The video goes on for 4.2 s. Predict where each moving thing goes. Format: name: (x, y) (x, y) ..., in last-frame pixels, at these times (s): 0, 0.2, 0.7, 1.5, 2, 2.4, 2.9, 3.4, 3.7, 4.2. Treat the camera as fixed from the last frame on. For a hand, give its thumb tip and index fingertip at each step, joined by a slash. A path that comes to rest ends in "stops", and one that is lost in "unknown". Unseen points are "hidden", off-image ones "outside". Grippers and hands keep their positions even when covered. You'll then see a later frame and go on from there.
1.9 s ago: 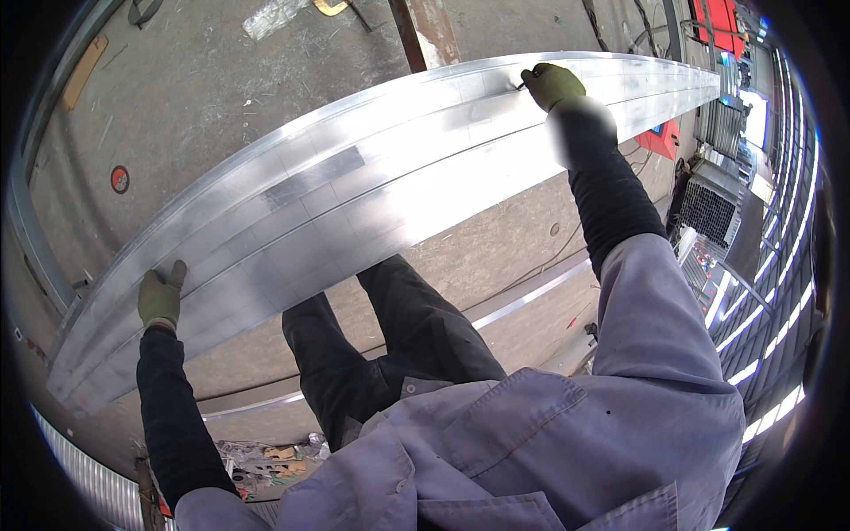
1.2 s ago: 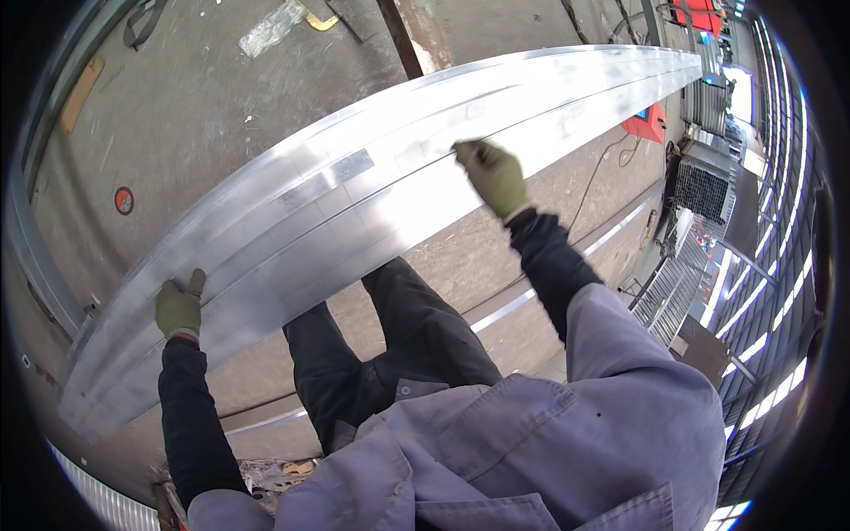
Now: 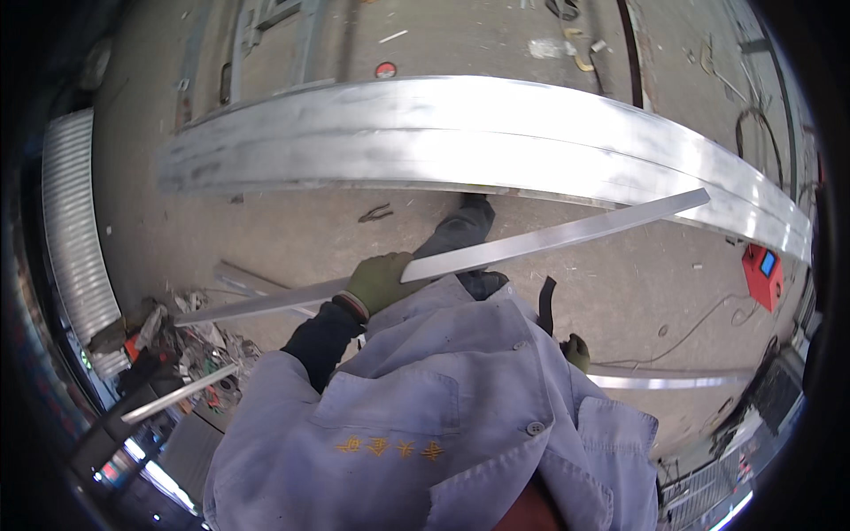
long aluminium straightedge strip: (432, 268) (425, 298) (373, 329) (272, 307) (277, 260) (241, 212) (256, 171) (259, 157) (246, 156) (251, 155)
left hand: (424, 280)/(409, 263) (424, 314)/(407, 298) (372, 341)/(362, 329) (268, 322)/(258, 309) (254, 277)/(251, 267) (213, 219)/(215, 211) (223, 170)/(228, 167) (219, 156)/(220, 146) (193, 155)/(195, 170) (197, 143)/(199, 158)
right hand: (572, 335)/(569, 332) (570, 347)/(569, 343) (573, 315)/(578, 307) (402, 274)/(413, 269) (328, 212)/(348, 232) (318, 166)/(321, 187) (336, 184)/(344, 155) (343, 160)/(357, 143) (366, 139)/(381, 131) (376, 109)/(391, 117)

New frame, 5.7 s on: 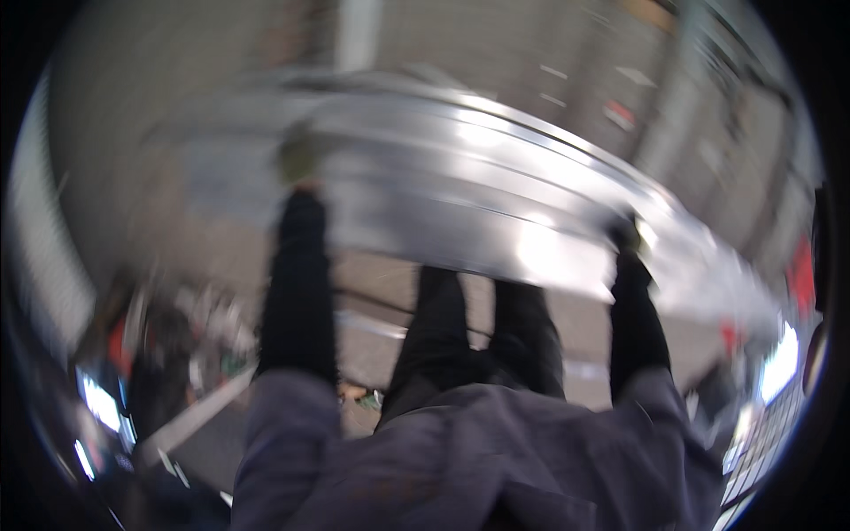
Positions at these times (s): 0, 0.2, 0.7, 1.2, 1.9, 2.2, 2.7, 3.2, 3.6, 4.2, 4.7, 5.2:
long aluminium straightedge strip: (438, 166) (421, 186) (432, 173) (433, 171) (438, 170) (422, 164) (412, 200) (428, 178) (425, 178) (431, 187) (462, 202) (421, 201)
left hand: (312, 137)/(293, 131) (260, 136)/(260, 158) (254, 126)/(252, 148) (251, 125)/(250, 146) (250, 125)/(248, 139) (237, 129)/(236, 143) (270, 137)/(252, 157) (288, 127)/(269, 152) (285, 127)/(273, 149) (299, 139)/(279, 161) (402, 163)/(353, 158) (369, 169)/(328, 168)
right hand: (630, 212)/(624, 206) (589, 210)/(577, 225) (590, 208)/(576, 229) (590, 207)/(578, 229) (592, 205)/(577, 222) (574, 200)/(561, 218) (588, 209)/(581, 208) (606, 201)/(597, 200) (607, 198)/(597, 199) (603, 210)/(601, 209) (594, 206)/(582, 225) (607, 204)/(596, 192)

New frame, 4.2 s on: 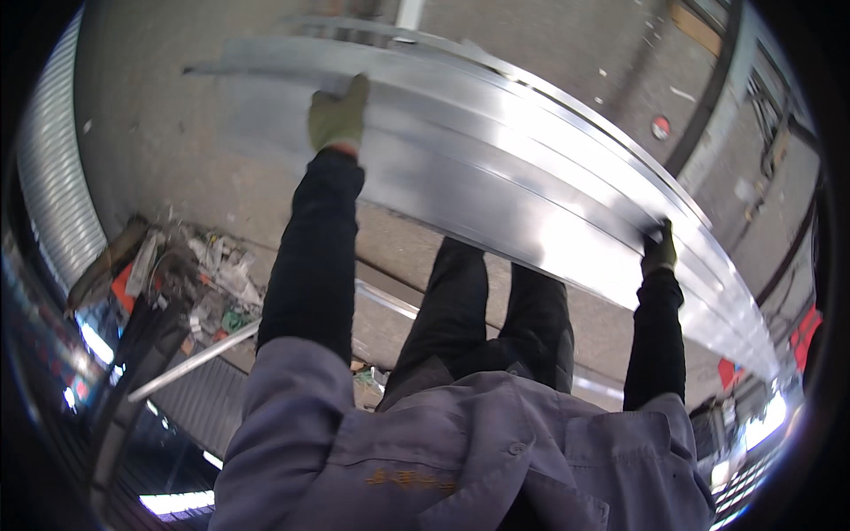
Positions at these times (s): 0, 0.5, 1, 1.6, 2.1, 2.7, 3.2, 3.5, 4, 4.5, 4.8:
long aluminium straightedge strip: (491, 153) (519, 174) (479, 165) (450, 125) (427, 129) (431, 124) (428, 116) (431, 114) (444, 111) (452, 115) (429, 111)
small dark marker pen: hidden hidden hidden (545, 78) (258, 48) (235, 58) (232, 58) (237, 60) (246, 57) (276, 60) hidden
left hand: (364, 80)/(341, 100) (465, 120)/(416, 107) (431, 121)/(389, 114) (485, 126)/(451, 130) (457, 97)/(471, 89) (461, 119)/(481, 100) (459, 119)/(483, 98) (457, 121)/(484, 100) (458, 125)/(487, 103) (471, 125)/(487, 111) (448, 115)/(473, 100)
right hand: (659, 221)/(658, 220) (651, 214)/(635, 231) (665, 211)/(656, 196) (552, 77)/(545, 69) (262, 38)/(268, 30) (236, 54)/(242, 51) (234, 55)/(240, 51) (239, 56)/(245, 52) (246, 53)/(253, 49) (278, 57)/(285, 55) (279, 62)/(287, 58)

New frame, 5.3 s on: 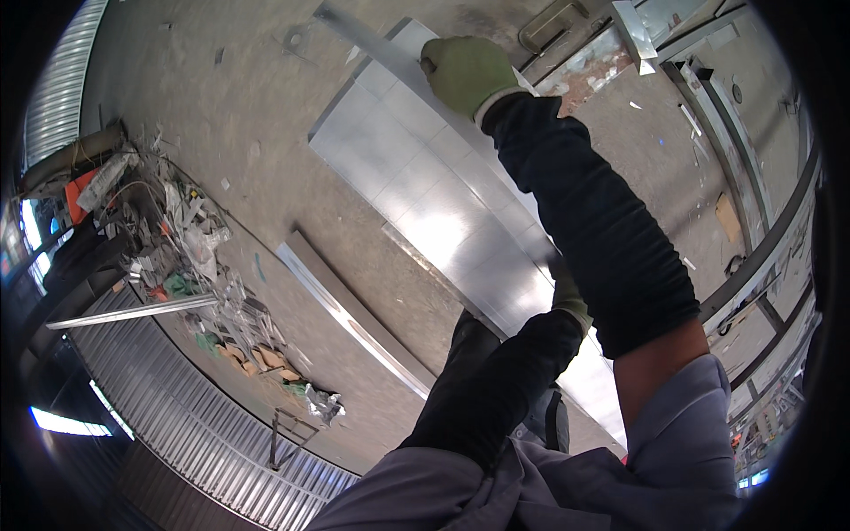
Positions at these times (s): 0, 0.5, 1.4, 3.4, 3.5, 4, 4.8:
long aluminium straightedge strip: (546, 236) (576, 251) (555, 241) (567, 282) (567, 282) (561, 283) (569, 284)
left hand: (571, 253)/(592, 247) (605, 287)/(591, 269) (575, 291)/(560, 255) (554, 240)/(517, 193) (554, 240)/(517, 193) (550, 234)/(513, 187) (556, 241)/(519, 200)
right hand: (426, 58)/(432, 57) (518, 127)/(520, 126) (589, 256)/(588, 250) (658, 393)/(655, 391) (658, 393)/(655, 392) (658, 400)/(657, 398) (662, 393)/(657, 395)

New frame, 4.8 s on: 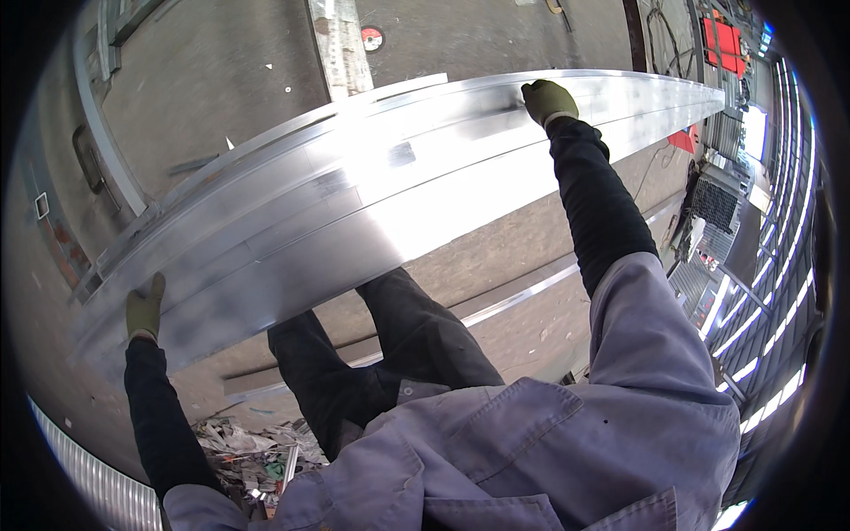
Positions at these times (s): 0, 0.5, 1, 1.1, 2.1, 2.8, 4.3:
long aluminium straightedge strip: (263, 212) (259, 214) (261, 213) (261, 213) (261, 216) (252, 221) (198, 249)
small dark marker pen: (526, 88) (470, 105) hidden hidden hidden hidden hidden
left hand: (160, 276)/(141, 293) (162, 273)/(143, 290) (162, 274)/(142, 290) (162, 274)/(141, 290) (160, 277)/(139, 292) (155, 285)/(137, 300) (174, 266)/(153, 280)
right hand: (523, 83)/(530, 91) (471, 101)/(478, 107) (346, 148)/(361, 155) (338, 152)/(352, 159) (438, 124)/(438, 121) (523, 94)/(523, 93) (219, 209)/(229, 204)

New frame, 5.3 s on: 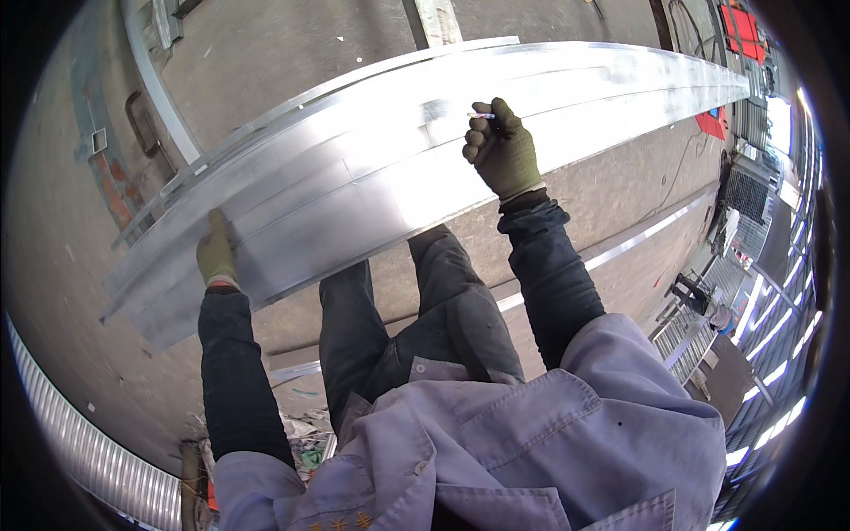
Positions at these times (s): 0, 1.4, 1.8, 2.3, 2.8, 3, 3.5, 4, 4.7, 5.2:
long aluminium straightedge strip: (279, 206) (333, 242) (335, 230) (338, 234) (319, 248) (318, 244) stops
left hand: (213, 208)/(226, 233) (222, 289)/(235, 295) (220, 282)/(231, 286) (235, 276)/(245, 283) (227, 288)/(246, 293) (212, 284)/(226, 299) stops
right hand: (500, 99)/(478, 108) (466, 178)/(461, 195) (462, 180)/(461, 190) (455, 178)/(456, 180) (496, 155)/(494, 164) (498, 163)/(494, 151) (510, 157)/(507, 141) (508, 156)/(504, 141) (509, 151)/(505, 139) (505, 163)/(500, 144)

